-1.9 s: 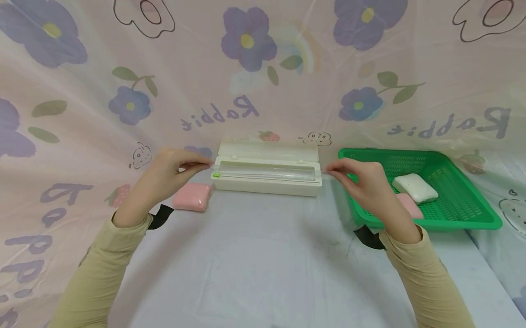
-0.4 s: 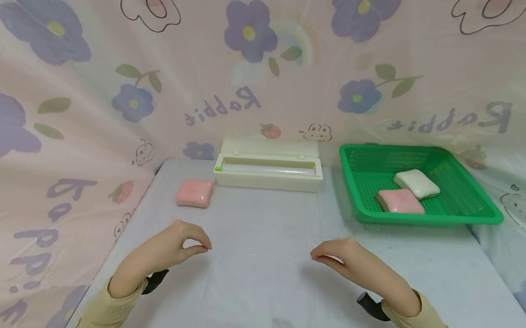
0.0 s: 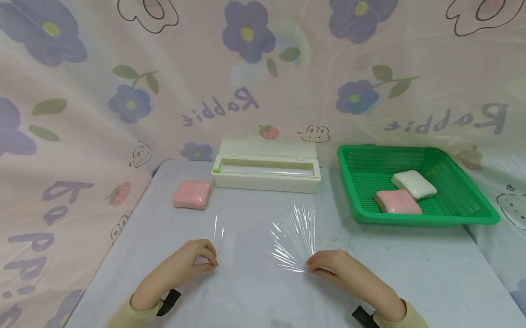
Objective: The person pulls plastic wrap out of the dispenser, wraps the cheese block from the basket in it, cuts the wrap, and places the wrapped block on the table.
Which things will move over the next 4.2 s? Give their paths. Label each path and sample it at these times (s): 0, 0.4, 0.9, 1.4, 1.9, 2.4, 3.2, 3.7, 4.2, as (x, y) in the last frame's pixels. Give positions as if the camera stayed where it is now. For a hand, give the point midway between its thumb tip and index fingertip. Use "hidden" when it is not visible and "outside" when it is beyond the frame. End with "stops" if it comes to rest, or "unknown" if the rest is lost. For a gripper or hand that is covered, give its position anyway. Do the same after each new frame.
left hand: (216, 271) (221, 265) (210, 256) (210, 255) (212, 259) stops
right hand: (314, 275) (310, 277) (308, 281) (314, 291) (332, 258) (396, 186) (413, 178) (421, 187) (414, 187)

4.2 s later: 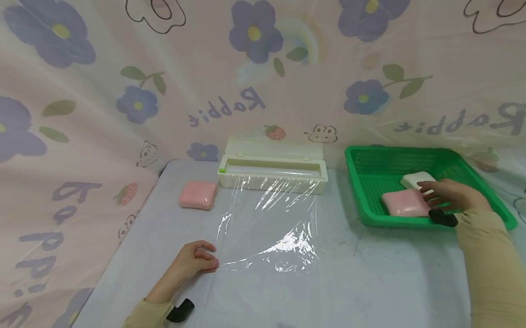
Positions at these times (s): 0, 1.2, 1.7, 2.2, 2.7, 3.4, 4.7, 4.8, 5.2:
pink cheese block: (405, 203) (387, 177) (384, 163) (344, 174) (305, 200) (277, 224) (269, 227) stops
right hand: (425, 190) (408, 166) (409, 152) (368, 161) (322, 189) (290, 215) (282, 219) (282, 219) (286, 219)

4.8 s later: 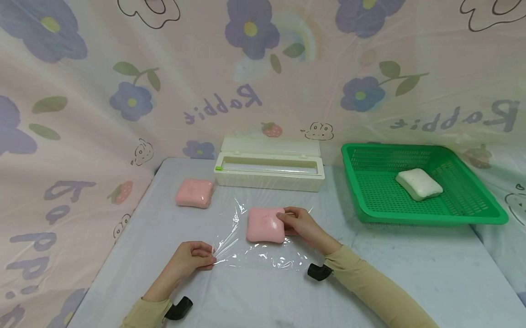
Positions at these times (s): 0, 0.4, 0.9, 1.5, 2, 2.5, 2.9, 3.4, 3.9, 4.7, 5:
clear plastic wrap sheet: (265, 230) (266, 229) (266, 229) (267, 228) (267, 227) (267, 226) (267, 222) stops
left hand: (215, 259) (215, 259) (217, 259) (217, 253) (217, 251) (218, 249) (219, 243) (217, 226) (224, 226) (215, 219) (239, 219)
right hand: (279, 217) (283, 216) (294, 218) (314, 244) (313, 265) (312, 259) (314, 242) (312, 231) (308, 231) (314, 227) (299, 228)

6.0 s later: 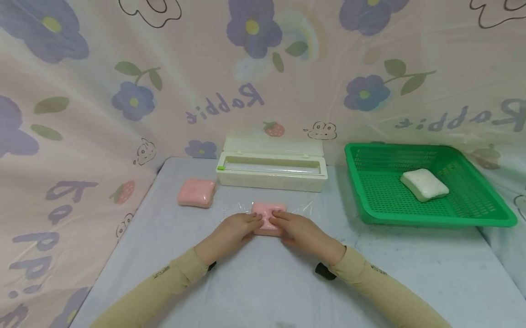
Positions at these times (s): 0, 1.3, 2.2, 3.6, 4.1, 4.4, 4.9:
pink cheese block: (269, 219) (271, 198) (272, 190) (271, 189) (271, 190) (271, 188) (267, 184)
clear plastic wrap sheet: (269, 217) (271, 196) (272, 190) (271, 189) (271, 191) (272, 189) (261, 191)
left hand: (259, 229) (262, 197) (259, 183) (246, 189) (243, 190) (243, 189) (229, 191)
right hand: (279, 230) (282, 196) (288, 188) (306, 192) (306, 191) (306, 190) (312, 202)

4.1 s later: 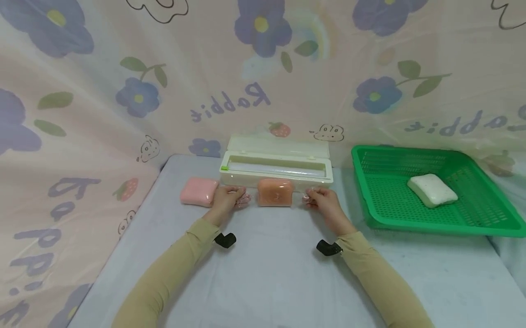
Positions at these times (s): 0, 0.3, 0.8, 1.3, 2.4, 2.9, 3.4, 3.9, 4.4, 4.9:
small green cutter slider: (224, 168) (224, 168) (224, 168) (224, 168) (224, 168) (224, 168) (224, 168) (224, 168) (227, 168) (246, 170)
left hand: (246, 191) (247, 189) (232, 191) (221, 181) (227, 167) stops
right hand: (310, 193) (310, 192) (316, 205) (276, 195) (241, 159) (229, 156) (224, 162) (224, 166) (230, 167) (247, 169)

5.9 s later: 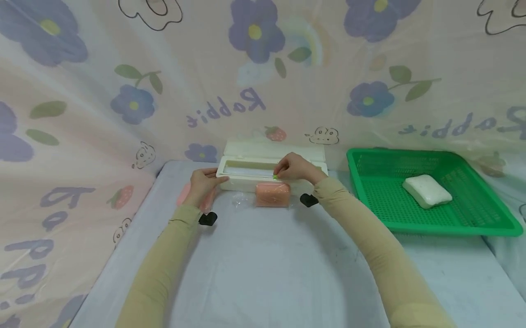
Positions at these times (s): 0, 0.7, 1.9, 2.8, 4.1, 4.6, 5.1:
pink cheese block: (273, 195) (273, 195) (273, 195) (273, 195) (277, 211) (279, 227) (279, 226)
clear plastic wrap sheet: (272, 196) (272, 196) (272, 196) (273, 197) (277, 210) (279, 226) (278, 225)
small green cutter slider: (275, 177) (304, 179) (324, 181) stops
left hand: (225, 175) (225, 175) (224, 175) (235, 195) (250, 206) (248, 221) (253, 231)
right hand: (280, 177) (310, 179) (327, 180) (308, 200) (307, 206) (313, 227) (301, 199)

